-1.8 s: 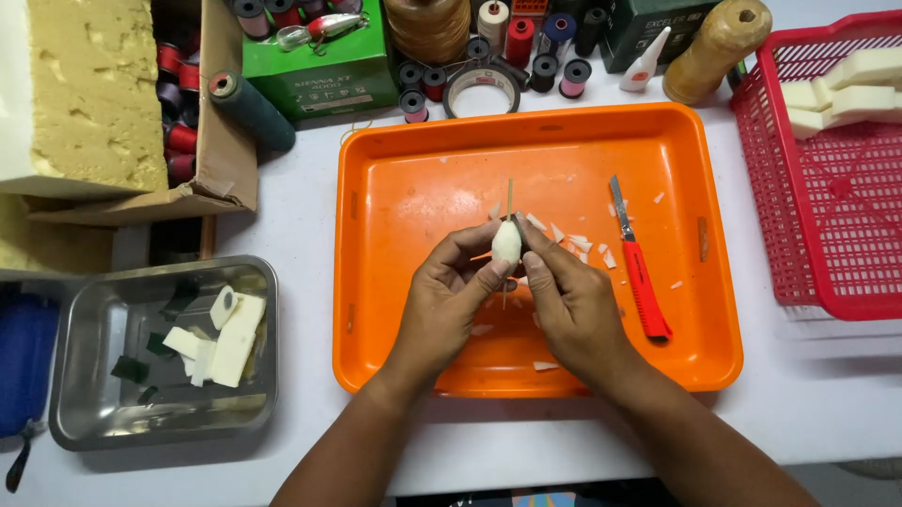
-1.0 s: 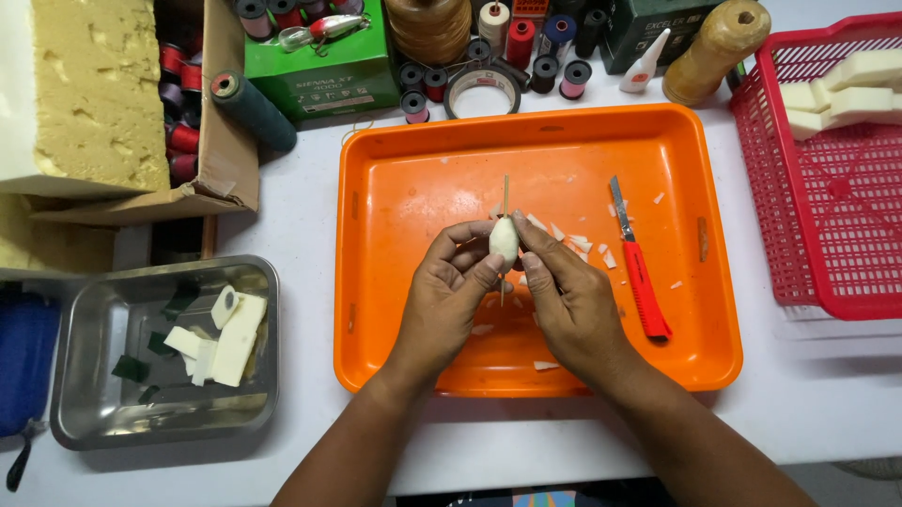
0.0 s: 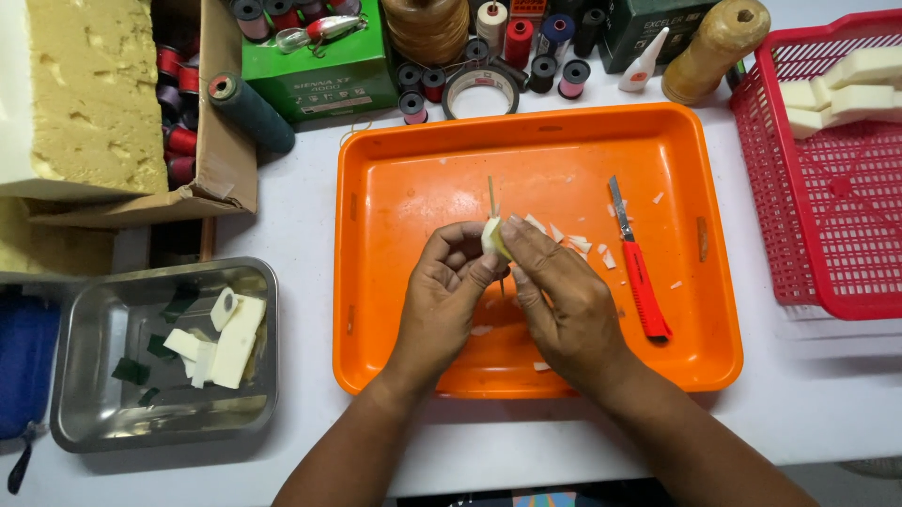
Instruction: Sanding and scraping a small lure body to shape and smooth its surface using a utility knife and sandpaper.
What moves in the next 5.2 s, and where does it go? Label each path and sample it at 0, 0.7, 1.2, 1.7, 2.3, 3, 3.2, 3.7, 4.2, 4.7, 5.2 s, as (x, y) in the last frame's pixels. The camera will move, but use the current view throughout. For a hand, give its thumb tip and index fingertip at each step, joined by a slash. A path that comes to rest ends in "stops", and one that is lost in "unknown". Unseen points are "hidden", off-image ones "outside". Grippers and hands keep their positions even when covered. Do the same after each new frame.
folded piece of sandpaper: (500, 241) (487, 247) (491, 244) (521, 234) (518, 235) (493, 242) (498, 241) (491, 245) (492, 245) (521, 236) (516, 236)
right hand: (517, 267)/(498, 226) (505, 278)/(486, 239) (511, 274)/(495, 232) (535, 255)/(516, 216) (533, 256)/(511, 216) (514, 270)/(495, 231) (516, 269)/(498, 231) (510, 275)/(495, 239) (512, 277)/(496, 241) (534, 256)/(515, 218) (531, 256)/(512, 218)

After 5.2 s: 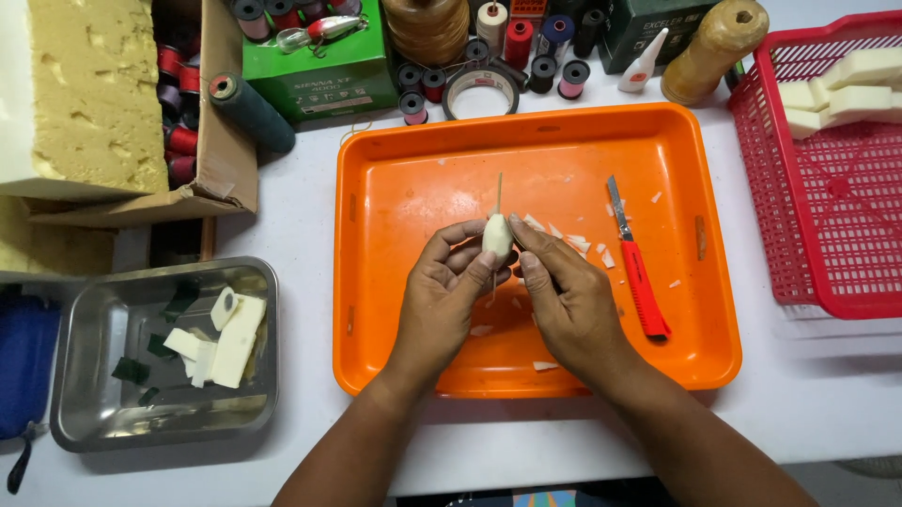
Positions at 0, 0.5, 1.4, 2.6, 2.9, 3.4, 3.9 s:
folded piece of sandpaper: (514, 235) (499, 240) (491, 244) (520, 235) (514, 238) (537, 229) (508, 235)
right hand: (530, 256)/(511, 217) (517, 267)/(498, 232) (509, 276)/(494, 239) (537, 253)/(515, 215) (533, 257)/(511, 222) (558, 241)/(536, 207) (529, 262)/(507, 225)

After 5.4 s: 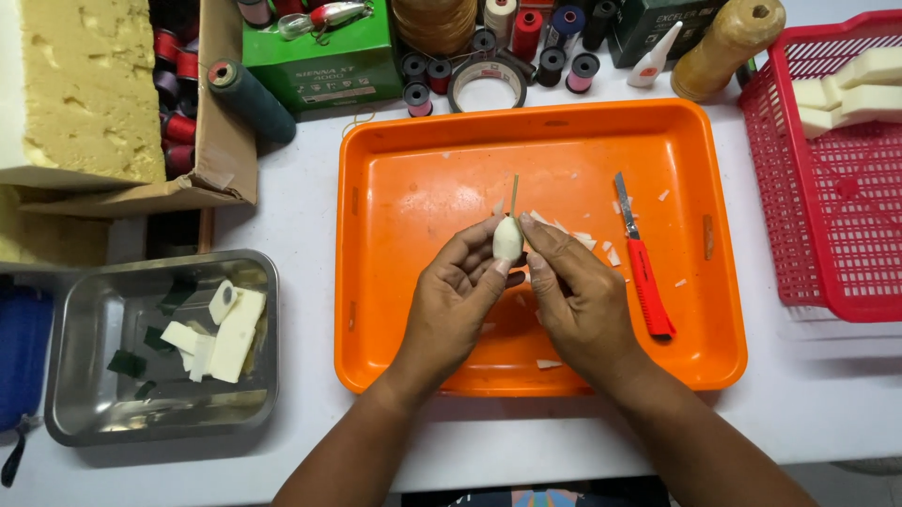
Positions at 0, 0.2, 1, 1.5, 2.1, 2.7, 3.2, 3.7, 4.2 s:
white foam lure body on a stick: (507, 241) (505, 240) (494, 231) (510, 242) (507, 244) (503, 242) (492, 227) (491, 228) (505, 240)
folded piece of sandpaper: (523, 234) (516, 231) (503, 242) (527, 234) (520, 234) (518, 236) (499, 242) (499, 242) (520, 235)
left hand: (510, 261)/(506, 218) (508, 261)/(499, 219) (503, 261)/(491, 230) (499, 254)/(503, 218) (503, 257)/(502, 220) (510, 271)/(501, 226) (491, 251)/(489, 215) (497, 255)/(488, 216) (495, 253)/(500, 216)
right hand: (536, 257)/(520, 218) (531, 260)/(518, 221) (522, 270)/(507, 233) (538, 254)/(522, 215) (532, 261)/(515, 224) (534, 258)/(514, 224) (516, 274)/(504, 235) (514, 275)/(499, 238) (534, 258)/(518, 222)

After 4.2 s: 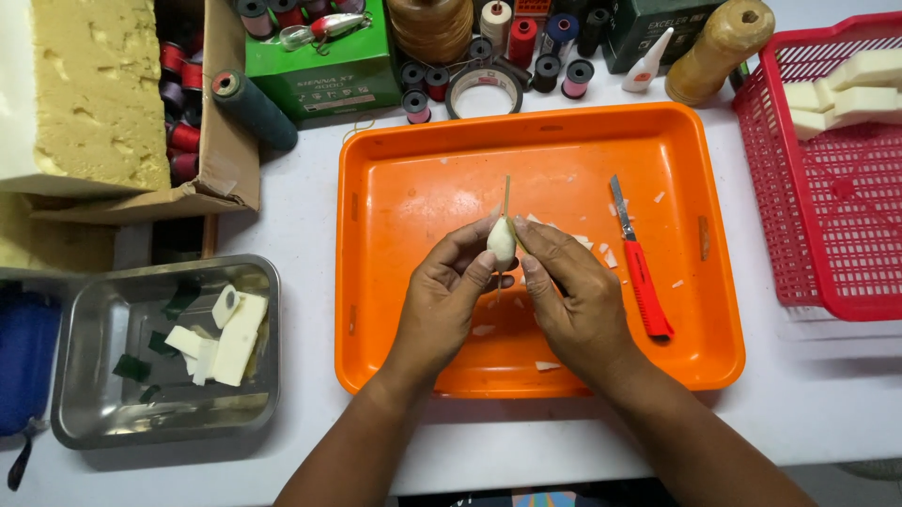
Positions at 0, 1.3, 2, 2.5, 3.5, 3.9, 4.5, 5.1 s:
folded piece of sandpaper: (514, 235) (515, 233) (517, 236) (505, 239) (513, 237) (501, 239) (506, 238) (495, 242)
right hand: (529, 258)/(513, 223) (531, 255)/(515, 219) (529, 257)/(513, 225) (525, 263)/(509, 229) (528, 261)/(512, 225) (519, 265)/(506, 231) (519, 267)/(506, 228) (513, 272)/(500, 234)

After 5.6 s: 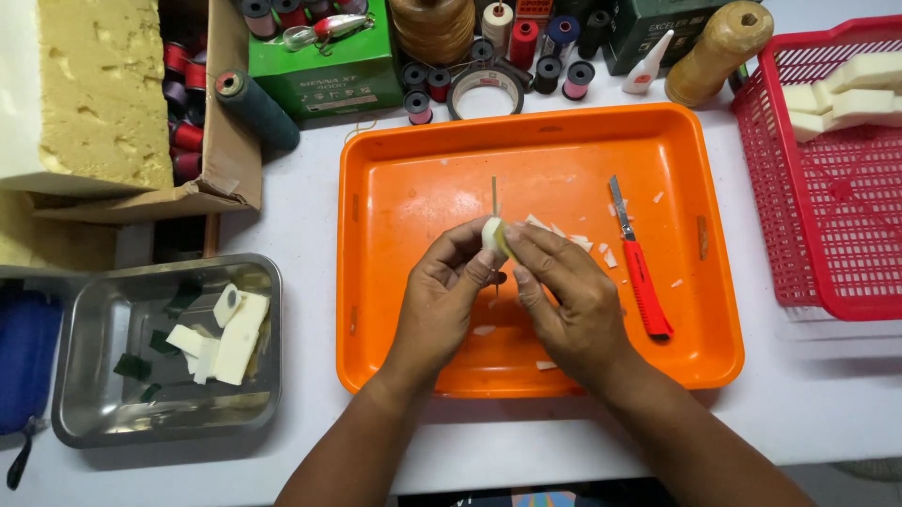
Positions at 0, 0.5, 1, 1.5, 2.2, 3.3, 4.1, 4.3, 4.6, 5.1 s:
white foam lure body on a stick: (492, 237) (501, 245) (504, 248) (503, 250) (520, 261) (512, 281) (497, 229) (484, 223) (481, 227) (485, 233)
folded piece of sandpaper: (502, 239) (513, 241) (516, 239) (514, 242) (534, 252) (518, 266) (503, 214) (505, 201) (496, 212) (493, 225)
left hand: (492, 252)/(494, 216) (500, 257)/(496, 222) (499, 262)/(503, 227) (501, 259)/(502, 228) (517, 271)/(519, 237) (507, 292)/(517, 270) (489, 238)/(493, 212) (477, 233)/(483, 210) (471, 235)/(482, 210) (475, 242)/(487, 214)
right hand: (518, 271)/(506, 234) (527, 265)/(514, 227) (531, 264)/(514, 227) (526, 264)/(513, 226) (544, 270)/(527, 235) (533, 287)/(513, 252) (514, 231)/(499, 198) (525, 220)/(503, 185) (516, 235)/(498, 201) (511, 246)/(496, 214)

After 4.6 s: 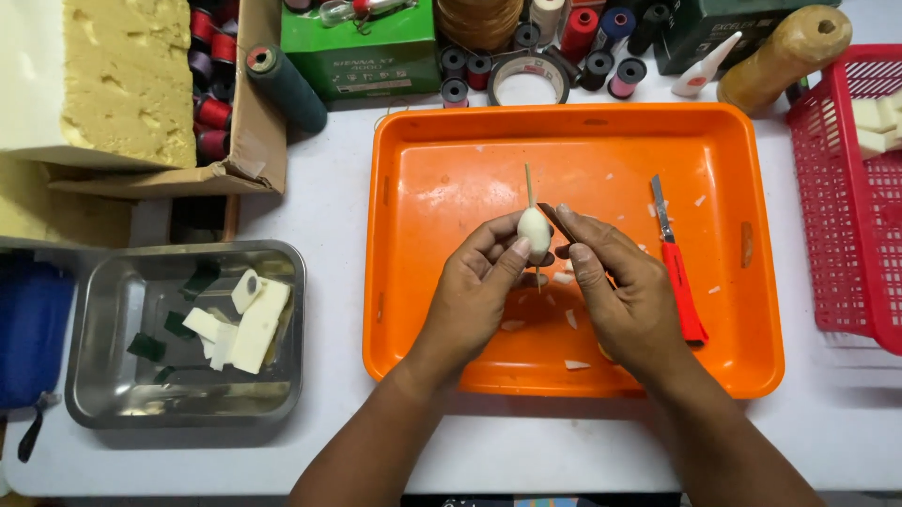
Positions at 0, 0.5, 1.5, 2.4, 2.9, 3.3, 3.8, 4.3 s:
left hand: (524, 242)/(533, 214) (528, 250)/(539, 220) (542, 262)/(536, 229) (528, 254)/(532, 223) (537, 260)/(538, 227) (543, 256)/(535, 223) (522, 247)/(525, 219) (530, 250)/(533, 219)
right hand: (575, 247)/(557, 209) (570, 258)/(554, 223) (567, 258)/(552, 226) (563, 262)/(550, 225) (565, 259)/(554, 226) (572, 253)/(554, 219) (565, 260)/(553, 223) (565, 261)/(552, 226)

